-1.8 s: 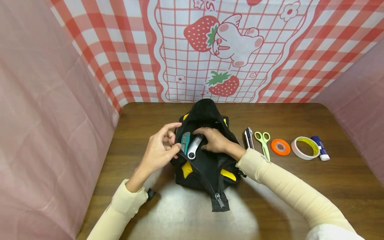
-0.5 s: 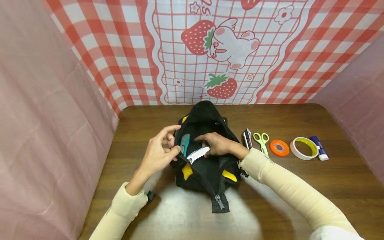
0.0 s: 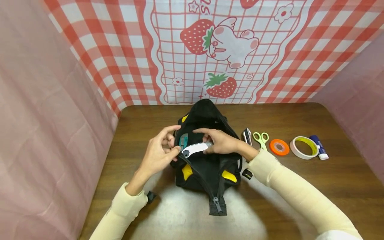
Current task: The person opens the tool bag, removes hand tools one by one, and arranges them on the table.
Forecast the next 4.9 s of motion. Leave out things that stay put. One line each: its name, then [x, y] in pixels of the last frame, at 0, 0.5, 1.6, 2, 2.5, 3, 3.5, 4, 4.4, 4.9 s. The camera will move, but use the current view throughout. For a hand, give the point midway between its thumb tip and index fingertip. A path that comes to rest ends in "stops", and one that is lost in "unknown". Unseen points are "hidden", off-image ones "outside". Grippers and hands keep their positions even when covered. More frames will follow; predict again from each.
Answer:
white and silver utility knife: [201, 147] [203, 142] [248, 124] [281, 125] [323, 132] [332, 140] [331, 145] [331, 146] stops
right hand: [202, 141] [206, 138] [254, 127] [287, 128] [330, 135] [338, 143] [336, 148] unknown

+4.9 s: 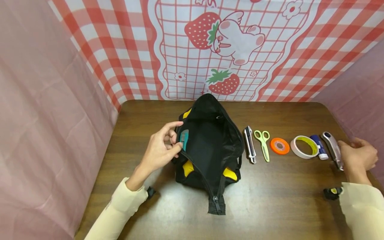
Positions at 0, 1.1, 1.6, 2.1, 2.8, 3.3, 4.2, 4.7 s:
teal utility knife: [184, 141] [184, 141] [184, 141] [184, 141] [184, 141] [184, 141] [190, 148] [191, 148]
right hand: [341, 140] [255, 111] [209, 125] [199, 130] [195, 133] [192, 132] [193, 136] [194, 136]

